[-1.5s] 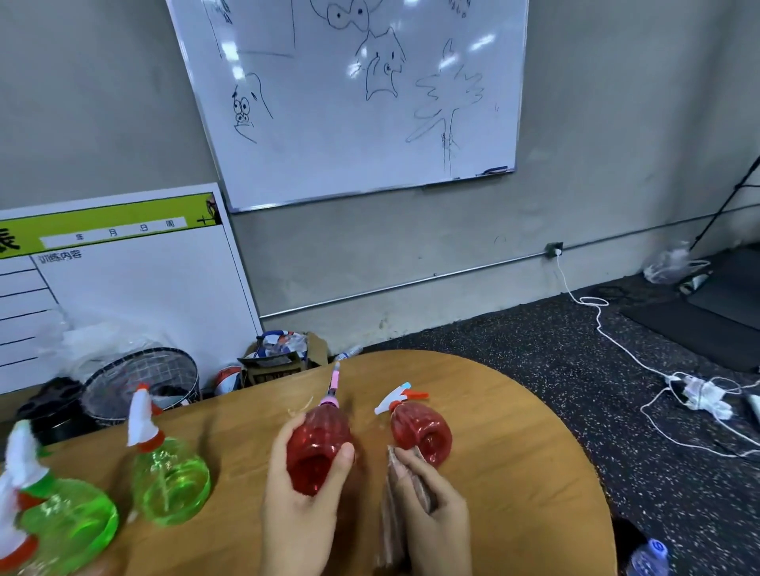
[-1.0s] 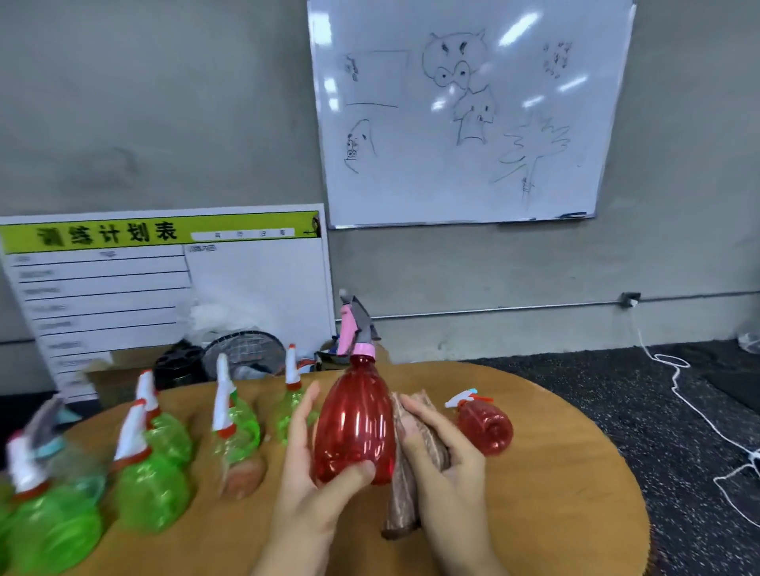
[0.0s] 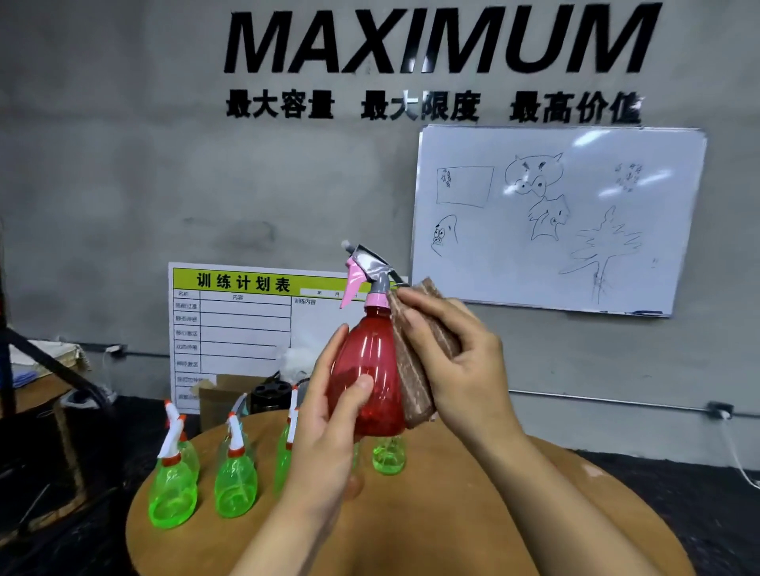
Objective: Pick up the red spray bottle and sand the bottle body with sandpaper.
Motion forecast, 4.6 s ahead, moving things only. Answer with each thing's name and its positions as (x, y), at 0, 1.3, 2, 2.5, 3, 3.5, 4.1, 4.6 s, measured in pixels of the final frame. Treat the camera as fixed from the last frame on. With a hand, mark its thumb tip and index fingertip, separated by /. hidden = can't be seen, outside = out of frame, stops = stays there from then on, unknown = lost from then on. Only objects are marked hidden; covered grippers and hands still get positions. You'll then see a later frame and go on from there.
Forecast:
red spray bottle with pink trigger: (370, 362) (390, 387) (397, 374) (392, 373) (385, 362) (396, 369) (391, 365) (381, 358)
folded brown sandpaper: (414, 353) (427, 405) (428, 373) (425, 385) (409, 404) (440, 360) (416, 397) (401, 393)
left hand: (371, 381)/(351, 329) (360, 378)/(374, 345) (367, 366)/(378, 331) (365, 364)/(379, 334) (349, 362)/(371, 336) (380, 372)/(373, 332) (367, 375)/(380, 339) (348, 356)/(360, 323)
right hand: (409, 312)/(400, 293) (399, 369)/(385, 347) (414, 329)/(401, 312) (408, 348)/(393, 328) (387, 394)/(371, 373) (436, 315)/(424, 297) (393, 406)/(374, 381) (380, 406)/(361, 381)

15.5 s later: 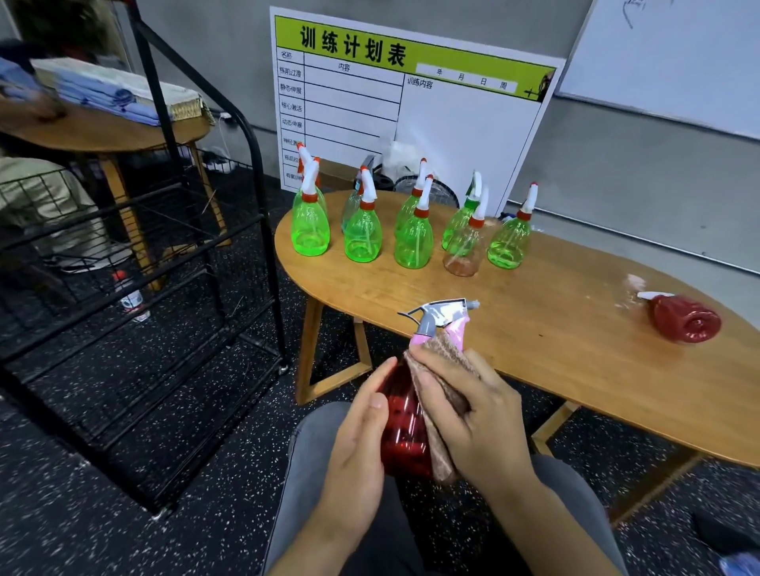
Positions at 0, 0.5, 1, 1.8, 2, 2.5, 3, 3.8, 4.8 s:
red spray bottle with pink trigger: hidden hidden (416, 397) (408, 384) (403, 404) (400, 382) (406, 395) (420, 403) (408, 387)
folded brown sandpaper: hidden (429, 413) (470, 437) (425, 424) (435, 412) (424, 421) (413, 453) (461, 412) (428, 429)

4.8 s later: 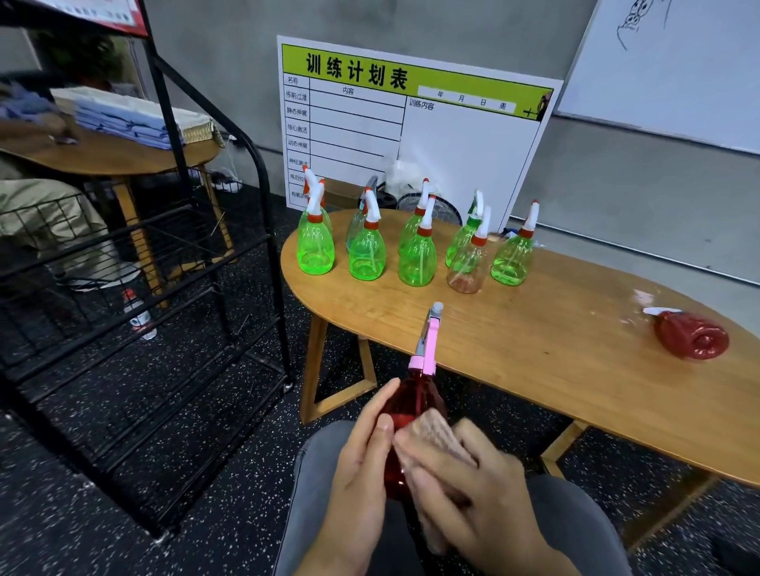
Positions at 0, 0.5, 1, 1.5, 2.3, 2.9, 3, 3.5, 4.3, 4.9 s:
red spray bottle with pink trigger: (413, 407) (448, 328) (551, 253) (567, 286) (545, 305) (530, 305) (528, 305) (530, 305) (574, 212) (543, 281)
folded brown sandpaper: (433, 451) (489, 338) (583, 298) (601, 318) (546, 325) (533, 321) (542, 307) (534, 318) (599, 229) (581, 284)
left hand: (392, 421)/(407, 383) (432, 318)/(442, 280) (528, 242)/(537, 223) (571, 283)/(553, 260) (530, 296)/(536, 296) (509, 301)/(524, 296) (509, 302)/(524, 299) (514, 296)/(525, 296) (599, 211)/(569, 202) (560, 295)/(539, 267)
right hand: (416, 458)/(398, 427) (487, 301)/(474, 266) (558, 304)/(549, 268) (612, 296)/(603, 279) (531, 333)/(525, 314) (517, 329)/(511, 311) (527, 308)/(523, 295) (519, 326)/(514, 308) (599, 209)/(599, 196) (570, 266)/(570, 254)

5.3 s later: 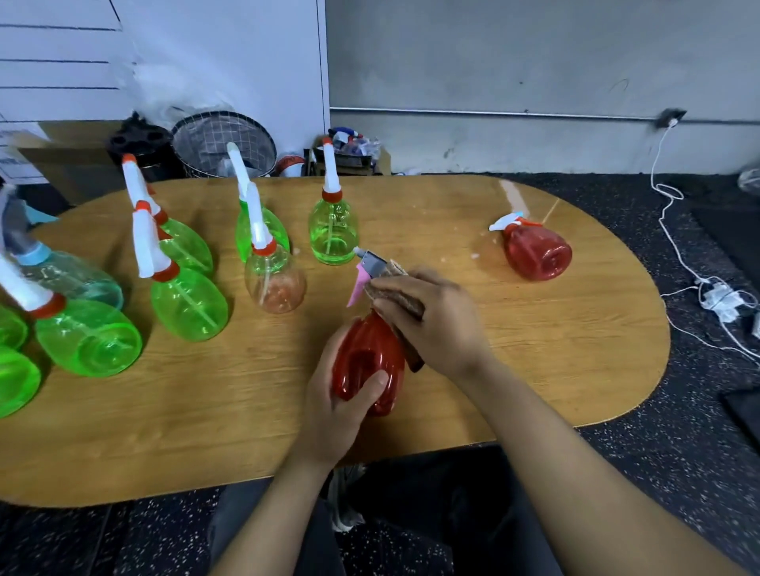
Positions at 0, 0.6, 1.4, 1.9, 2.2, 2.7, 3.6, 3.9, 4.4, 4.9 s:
red spray bottle with pink trigger: (369, 353) (364, 349) (369, 352) (364, 350) (365, 350) (362, 350) (361, 340) (347, 224) outside outside
folded brown sandpaper: (404, 315) (399, 305) (380, 283) (395, 301) (390, 273) (412, 316) (367, 260) (406, 165) outside outside
left hand: (387, 366)/(362, 318) (378, 365)/(358, 320) (383, 369)/(356, 324) (379, 366)/(352, 322) (380, 369)/(354, 325) (377, 366)/(350, 321) (386, 361)/(353, 307) (372, 256)/(328, 197) outside outside
right hand: (379, 297)/(375, 276) (382, 292)/(380, 272) (363, 285)/(358, 270) (372, 293)/(368, 274) (374, 240)/(369, 230) (395, 275)/(387, 278) (342, 248)/(338, 231) (402, 110)/(393, 85) outside outside

